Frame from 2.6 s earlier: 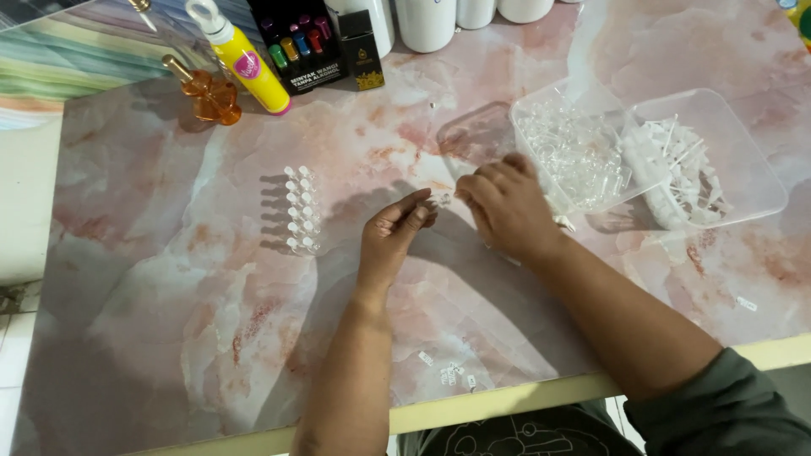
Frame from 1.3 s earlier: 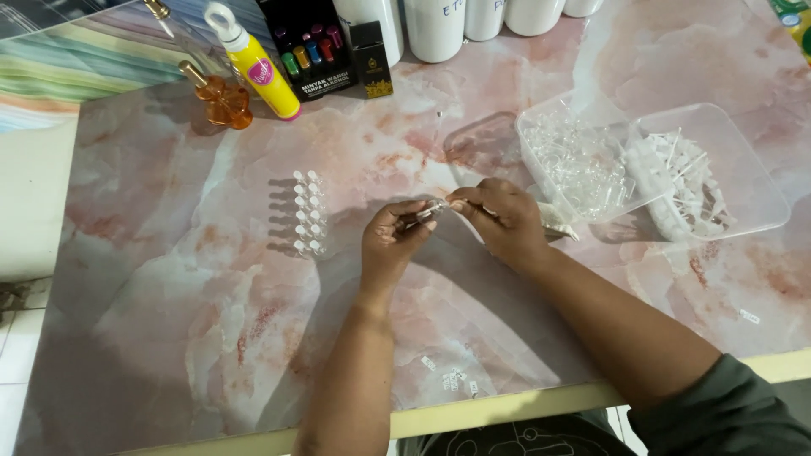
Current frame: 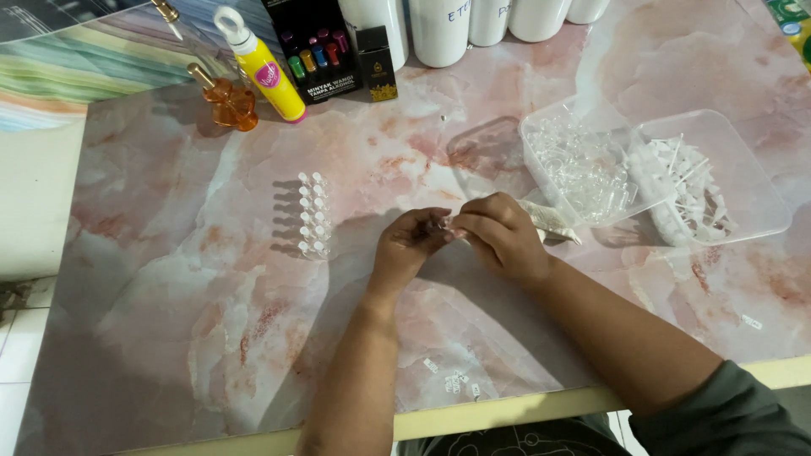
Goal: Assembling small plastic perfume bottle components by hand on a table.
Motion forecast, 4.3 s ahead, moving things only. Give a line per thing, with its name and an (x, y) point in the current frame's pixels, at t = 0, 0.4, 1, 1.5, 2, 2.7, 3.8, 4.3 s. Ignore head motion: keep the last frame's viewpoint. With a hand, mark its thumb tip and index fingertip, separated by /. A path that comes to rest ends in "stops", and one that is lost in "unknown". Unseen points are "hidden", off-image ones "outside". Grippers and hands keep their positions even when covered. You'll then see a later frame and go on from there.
small clear perfume vial: (440, 225) (443, 225) (437, 218) (437, 220) (430, 215) (428, 214) (435, 217) (423, 207)
white plastic applicator stick cap: (451, 224) (460, 212) (451, 212) (447, 215) (455, 207) (461, 196) (455, 205) (477, 202)
left hand: (453, 236)/(445, 213) (457, 231)/(450, 213) (452, 226)/(441, 203) (431, 221)/(444, 215) (442, 224)/(435, 201) (445, 222)/(433, 201) (452, 225)/(440, 202) (431, 213)/(426, 193)
right hand: (455, 228)/(451, 219) (468, 187)/(462, 207) (458, 203)/(455, 197) (456, 214)/(449, 207) (452, 204)/(454, 206) (482, 177)/(478, 189) (472, 193)/(470, 197) (477, 191)/(473, 183)

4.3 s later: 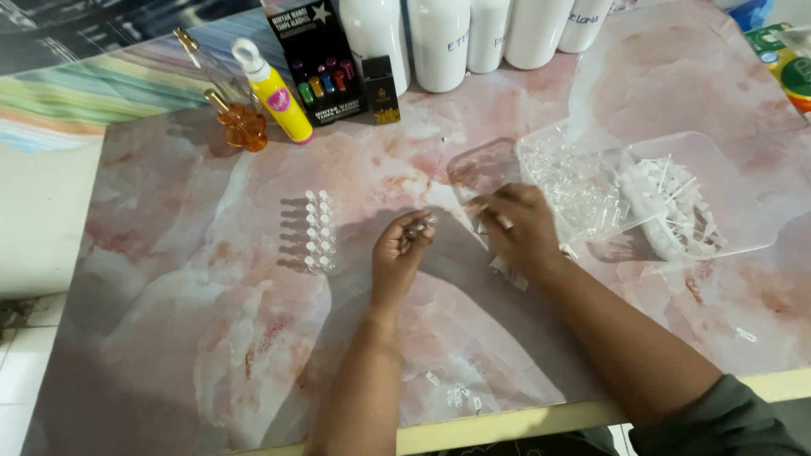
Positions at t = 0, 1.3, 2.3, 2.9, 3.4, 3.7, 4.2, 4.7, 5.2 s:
small clear perfume vial: (423, 224) (426, 226) (470, 252) (475, 255) (464, 253) (466, 248) (464, 252) (463, 243) (464, 241)
white plastic applicator stick cap: (474, 218) (448, 228) stops
crumpled white tissue: (511, 261) (511, 268) (514, 262) (504, 271) (513, 287) (504, 289) (507, 285) (499, 284) (496, 280)
left hand: (431, 230)/(426, 211) (438, 240)/(421, 206) (488, 262)/(474, 221) (499, 277)/(490, 230) (485, 268)/(470, 231) (487, 267)/(465, 232) (485, 273)/(472, 227) (457, 240)/(453, 216) (469, 252)/(464, 222)
right hand: (475, 209)/(471, 201) (500, 224)/(496, 214) (490, 246)/(485, 241) (490, 245)/(485, 238) (487, 254)/(480, 245) (477, 266)/(472, 259) (487, 249)/(482, 242) (481, 257)/(476, 251) (488, 248)/(480, 241)

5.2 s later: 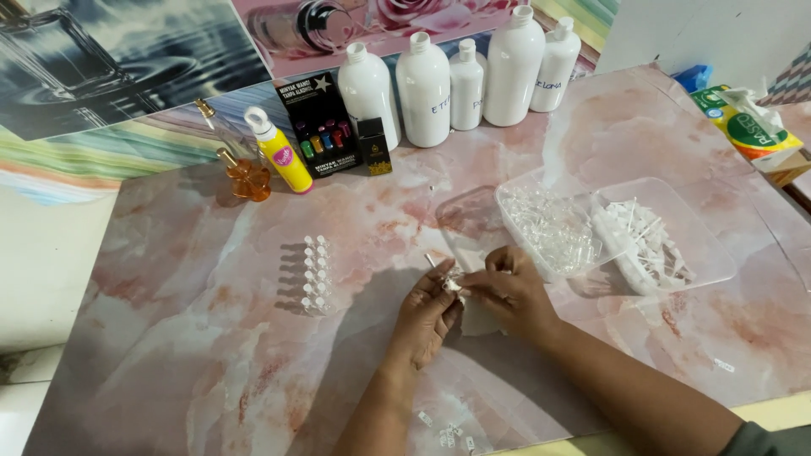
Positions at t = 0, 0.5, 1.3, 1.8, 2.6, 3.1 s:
small clear perfume vial: (450, 280) (458, 284) (464, 291) (457, 289) stops
left hand: (455, 289)/(450, 262) (465, 292)/(437, 253) (464, 301)/(428, 250) (464, 303)/(420, 256) (468, 301)/(444, 274) (467, 303)/(444, 276)
right hand: (470, 285)/(462, 277) (465, 285)/(467, 264) (468, 281)/(472, 264) (476, 273)/(478, 261) (468, 282)/(469, 262) (467, 283)/(469, 267)

